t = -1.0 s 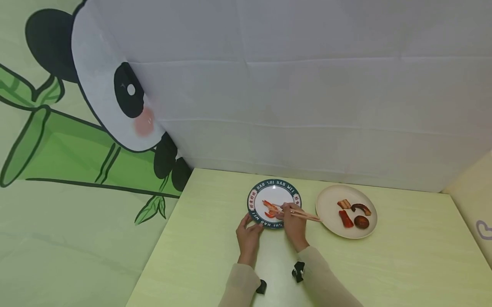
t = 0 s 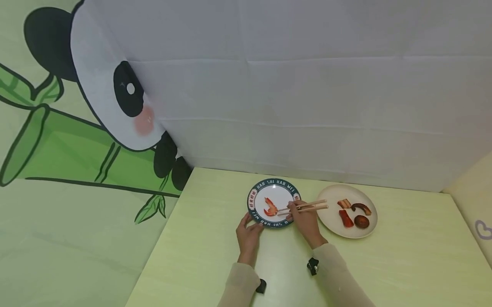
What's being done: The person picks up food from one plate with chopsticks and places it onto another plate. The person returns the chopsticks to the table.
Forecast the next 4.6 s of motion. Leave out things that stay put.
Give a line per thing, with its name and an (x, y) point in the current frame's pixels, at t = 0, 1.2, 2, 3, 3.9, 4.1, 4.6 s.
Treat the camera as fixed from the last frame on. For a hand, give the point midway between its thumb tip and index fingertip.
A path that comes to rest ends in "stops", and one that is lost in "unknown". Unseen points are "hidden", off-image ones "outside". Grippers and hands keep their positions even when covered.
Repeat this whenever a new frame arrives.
pair of wooden chopsticks: (301, 208) (288, 202) (302, 210) (317, 211) (325, 213) (327, 213) (328, 214)
orange shrimp: (271, 207) (268, 206) (269, 206) (277, 201) (284, 198) stops
right hand: (281, 203) (268, 200) (278, 202) (292, 202) (301, 201) stops

